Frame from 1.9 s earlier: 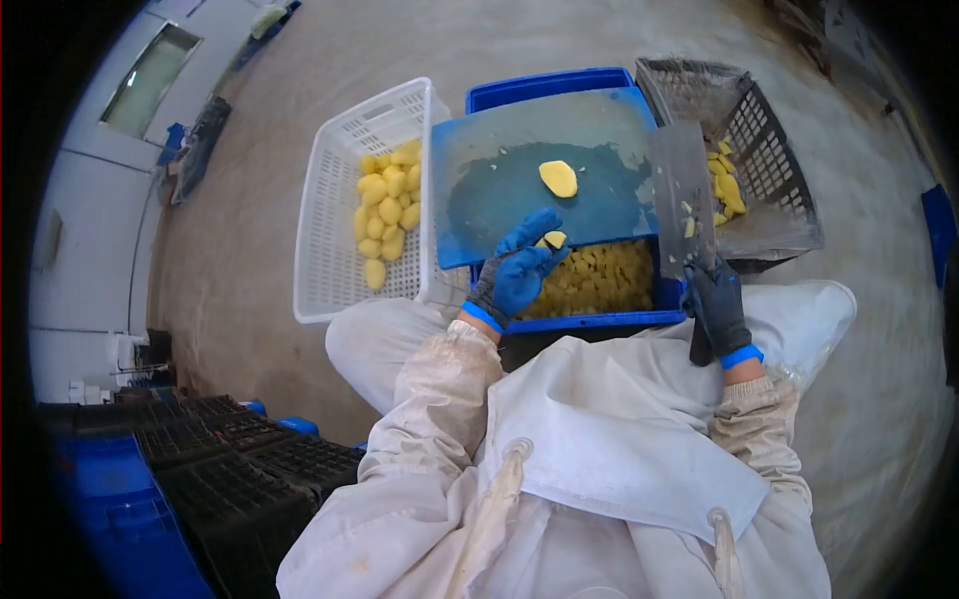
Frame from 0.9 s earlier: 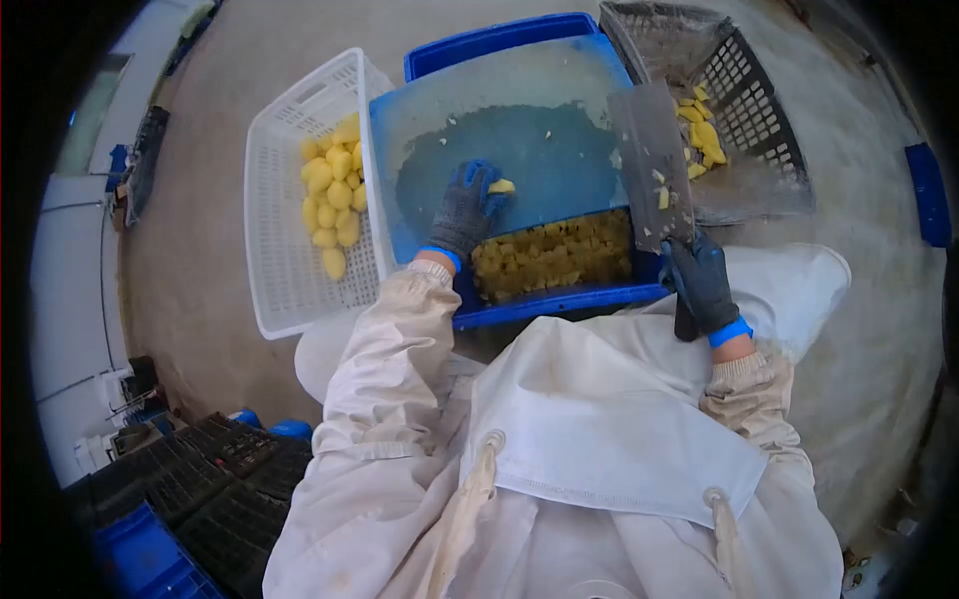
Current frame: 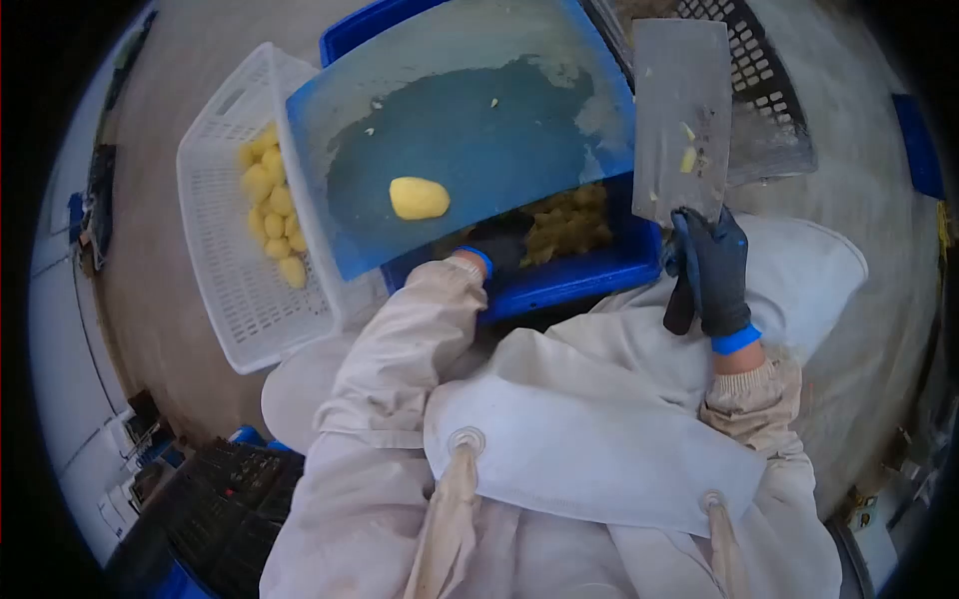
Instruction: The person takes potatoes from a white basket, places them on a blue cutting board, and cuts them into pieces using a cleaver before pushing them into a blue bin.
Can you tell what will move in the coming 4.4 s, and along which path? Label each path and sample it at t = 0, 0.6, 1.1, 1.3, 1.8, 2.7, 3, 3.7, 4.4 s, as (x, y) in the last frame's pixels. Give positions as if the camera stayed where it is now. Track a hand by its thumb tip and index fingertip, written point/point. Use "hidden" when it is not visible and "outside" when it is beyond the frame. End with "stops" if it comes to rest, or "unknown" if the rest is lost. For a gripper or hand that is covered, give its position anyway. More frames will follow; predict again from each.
steel cleaver: (682, 127) (668, 128) (624, 138) (499, 185) (433, 198) (427, 208) (479, 178) (482, 193) (458, 199)
peeled potato half: (420, 198) (420, 198) (420, 198) (417, 197) (424, 195) (424, 189) (426, 193) (449, 181) (454, 173)
left hand: (522, 249)/(533, 227) (532, 222)/(543, 209) (491, 277)/(491, 253) (408, 225)/(387, 210) (406, 214)/(389, 207) (405, 221)/(391, 215) (407, 218)/(394, 168) (445, 203)/(416, 182) (442, 203)/(415, 176)
right hand: (676, 214)/(675, 206) (669, 211)/(669, 202) (652, 231)/(645, 219) (585, 261)/(589, 239) (513, 227)/(531, 212) (518, 242)/(526, 228) (563, 278)/(558, 254) (548, 260)/(560, 253) (523, 268)/(537, 261)

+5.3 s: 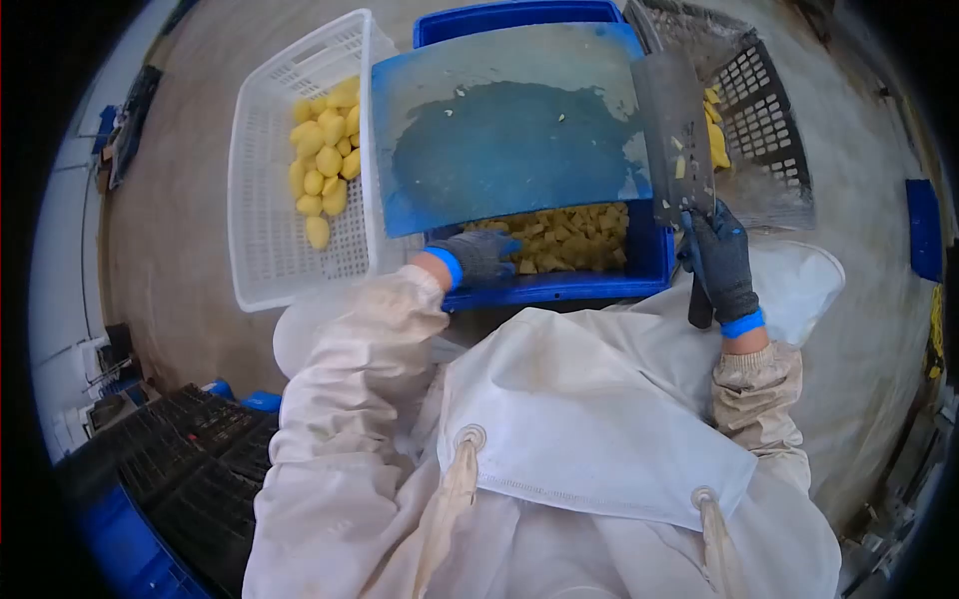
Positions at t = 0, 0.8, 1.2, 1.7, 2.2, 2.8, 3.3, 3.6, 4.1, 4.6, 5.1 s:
steel cleaver: (676, 142) (692, 136) (696, 140) (654, 151) (537, 207) (538, 201) (651, 202) (661, 181) (599, 111) (612, 109) (579, 105)
small potato wedge: hidden hidden (564, 247) (504, 188) (496, 180) (497, 179) (528, 202) hidden hidden hidden hidden
large peeled potato: hidden hidden hidden (333, 198) (333, 198) (333, 198) (333, 198) (333, 198) (333, 198) (336, 183) (333, 171)
left hand: (511, 271)/(518, 245) (553, 227)/(552, 214) (556, 240)/(570, 228) (509, 171)/(504, 148) (497, 193)/(482, 171) (496, 190)/(485, 167) (513, 213)/(536, 184) (443, 177)/(456, 153) (305, 225)/(302, 225) (352, 198)/(322, 185) (337, 161)/(348, 159)
right hand: (686, 213)/(685, 206) (692, 203)/(690, 198) (696, 206)/(693, 200) (671, 236)/(669, 220) (576, 279)/(587, 274) (580, 267)/(586, 263) (666, 281)/(658, 270) (675, 258)/(670, 252) (635, 193)/(625, 169) (628, 170)/(627, 168) (601, 163)/(595, 149)

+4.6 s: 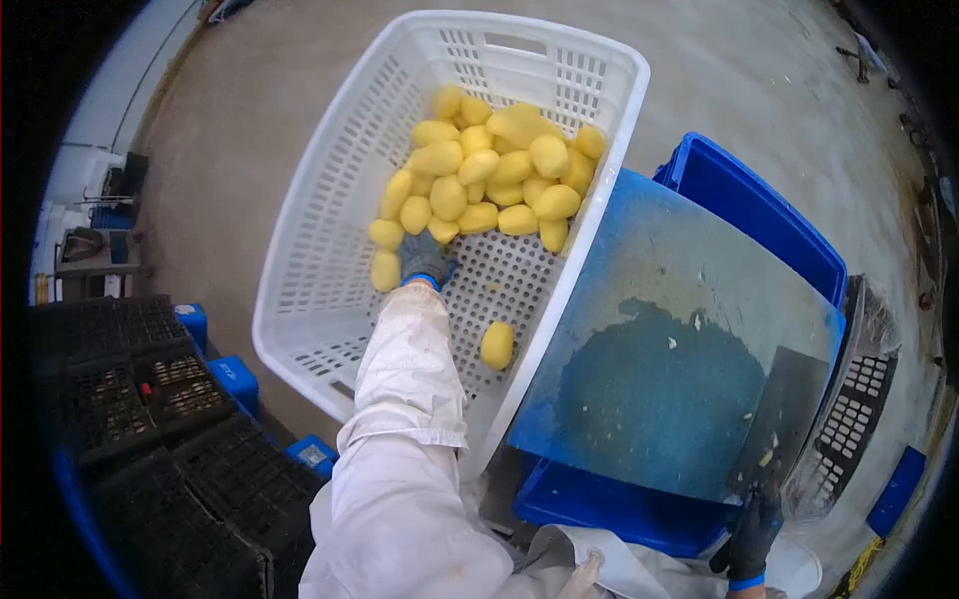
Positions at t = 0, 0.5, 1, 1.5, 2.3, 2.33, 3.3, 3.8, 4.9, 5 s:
steel cleaver: (782, 422) (775, 432) (761, 482) (723, 512) (738, 528) (739, 532) (728, 460) (731, 468) (771, 534) (776, 535)
large peeled potato: (442, 231) (469, 270) (676, 450) (689, 450) (693, 448) (693, 447) (697, 436) (707, 462) (728, 446) (728, 446)
left hand: (451, 260)/(424, 220) (485, 267)/(494, 258) (708, 467)/(683, 426) (703, 452)/(697, 418) (712, 454)/(717, 412) (711, 454)/(717, 412) (709, 450)/(714, 409) (660, 470)/(660, 425) (660, 499)/(700, 461) (640, 486)/(682, 458)
right hand: (753, 495)/(751, 485) (746, 500)/(752, 483) (716, 541)/(720, 523) (680, 566)/(689, 547) (691, 577)/(692, 558) (691, 581)/(691, 561) (678, 528)/(685, 512) (694, 528)/(705, 509) (719, 577)/(729, 559) (726, 575)/(731, 559)

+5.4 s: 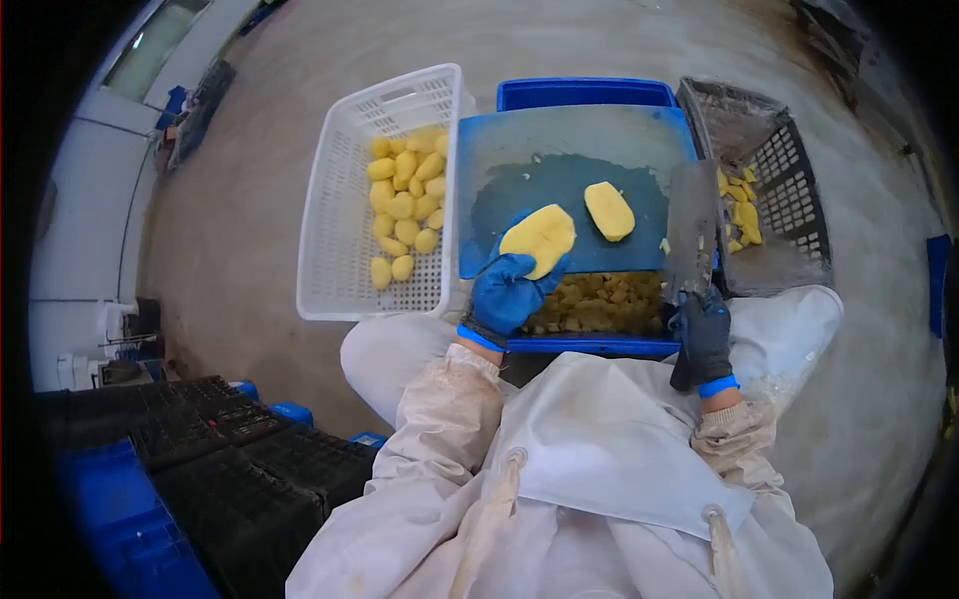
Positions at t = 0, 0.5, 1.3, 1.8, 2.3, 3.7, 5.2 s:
steel cleaver: (691, 232) (685, 234) (573, 234) (572, 231) (561, 231) (583, 235) (558, 236)
large flat potato half: (538, 241) (520, 214) (551, 235) stops
left hand: (528, 260)/(533, 214) (530, 237)/(521, 194) (546, 250)/(530, 231) (547, 252)/(531, 226) (542, 252)/(532, 228) (551, 258)/(527, 222) (541, 250)/(525, 227)
right hand: (679, 298)/(681, 287) (678, 295)/(679, 286) (602, 296)/(612, 286) (596, 295)/(607, 293) (585, 297)/(599, 292) (612, 299)/(619, 286) (587, 298)/(594, 291)

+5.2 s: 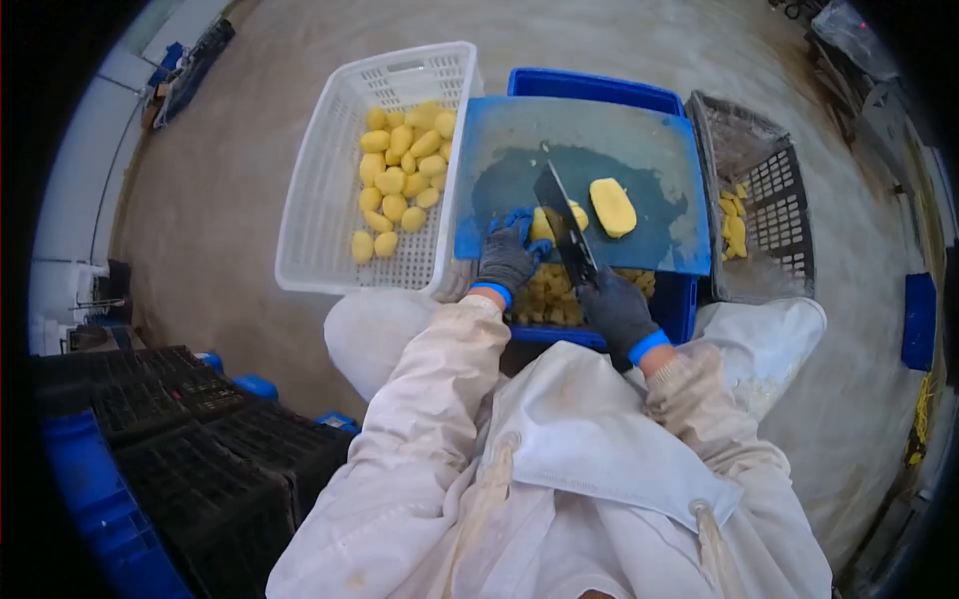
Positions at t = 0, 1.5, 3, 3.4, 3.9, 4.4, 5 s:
steel cleaver: (565, 225) (591, 228) (602, 200) (632, 225) (613, 234) (597, 238) (681, 224)
large peeled potato: (611, 207) (544, 220) (549, 219) (588, 224) (580, 228) (583, 227) (598, 223)
left hand: (543, 237)/(528, 212) (534, 221)/(515, 193) (528, 227)/(536, 178) (584, 247)/(570, 203) (577, 249)/(557, 214) (572, 248)/(557, 212) (604, 248)/(597, 196)
right hand: (588, 289)/(594, 283) (621, 289)/(624, 281) (620, 278)/(620, 266) (646, 294)/(647, 284) (631, 296)/(635, 293) (618, 301)/(627, 302) (675, 300)/(673, 281)

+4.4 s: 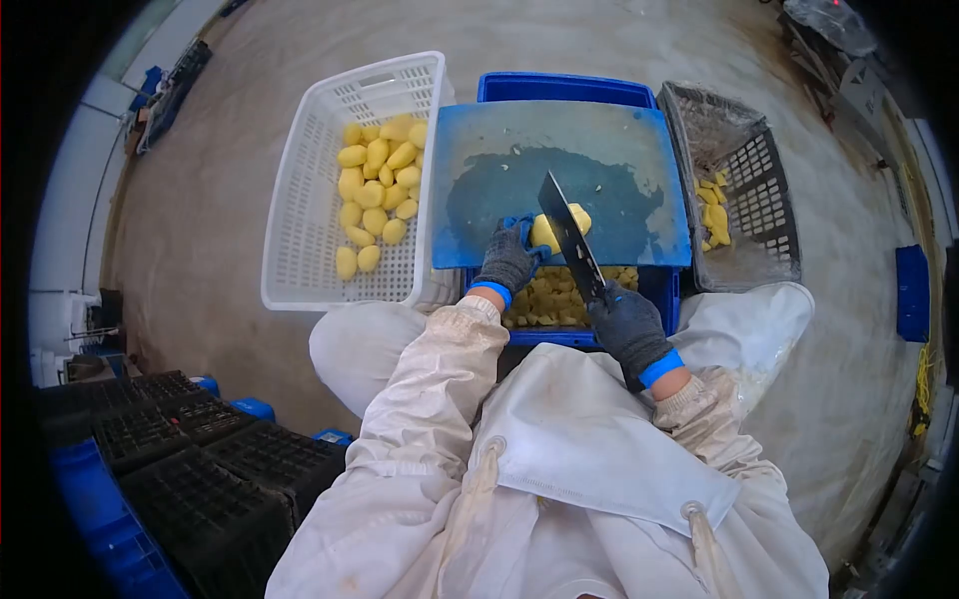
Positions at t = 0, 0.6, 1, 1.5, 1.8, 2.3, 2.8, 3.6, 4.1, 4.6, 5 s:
steel cleaver: (571, 238) (654, 217) (634, 200) (620, 193) (618, 193) (615, 192) (581, 220) (566, 211) (549, 183) (550, 184) (639, 193)
small peeled potato: (394, 231) (394, 231) (394, 231) (397, 228) (409, 236) (502, 183) (543, 221) (544, 216) (546, 212) (527, 219) (563, 223)
left hand: (548, 250)/(531, 215) (580, 247)/(570, 195) (514, 227)/(515, 198) (401, 234)/(392, 217) (416, 234)/(396, 231) (516, 187)/(503, 161) (543, 228)/(525, 195) (544, 217)/(532, 196) (545, 213)/(531, 195) (528, 224)/(514, 199) (405, 88)/(386, 23)
right hand: (595, 299)/(605, 300) (653, 294)/(651, 275) (650, 265)/(647, 255) (628, 247)/(636, 241) (631, 244)/(631, 234) (631, 260)/(627, 244) (596, 289)/(601, 280) (587, 280)/(595, 277) (563, 244)/(569, 244) (578, 250)/(584, 244) (657, 248)/(668, 229)

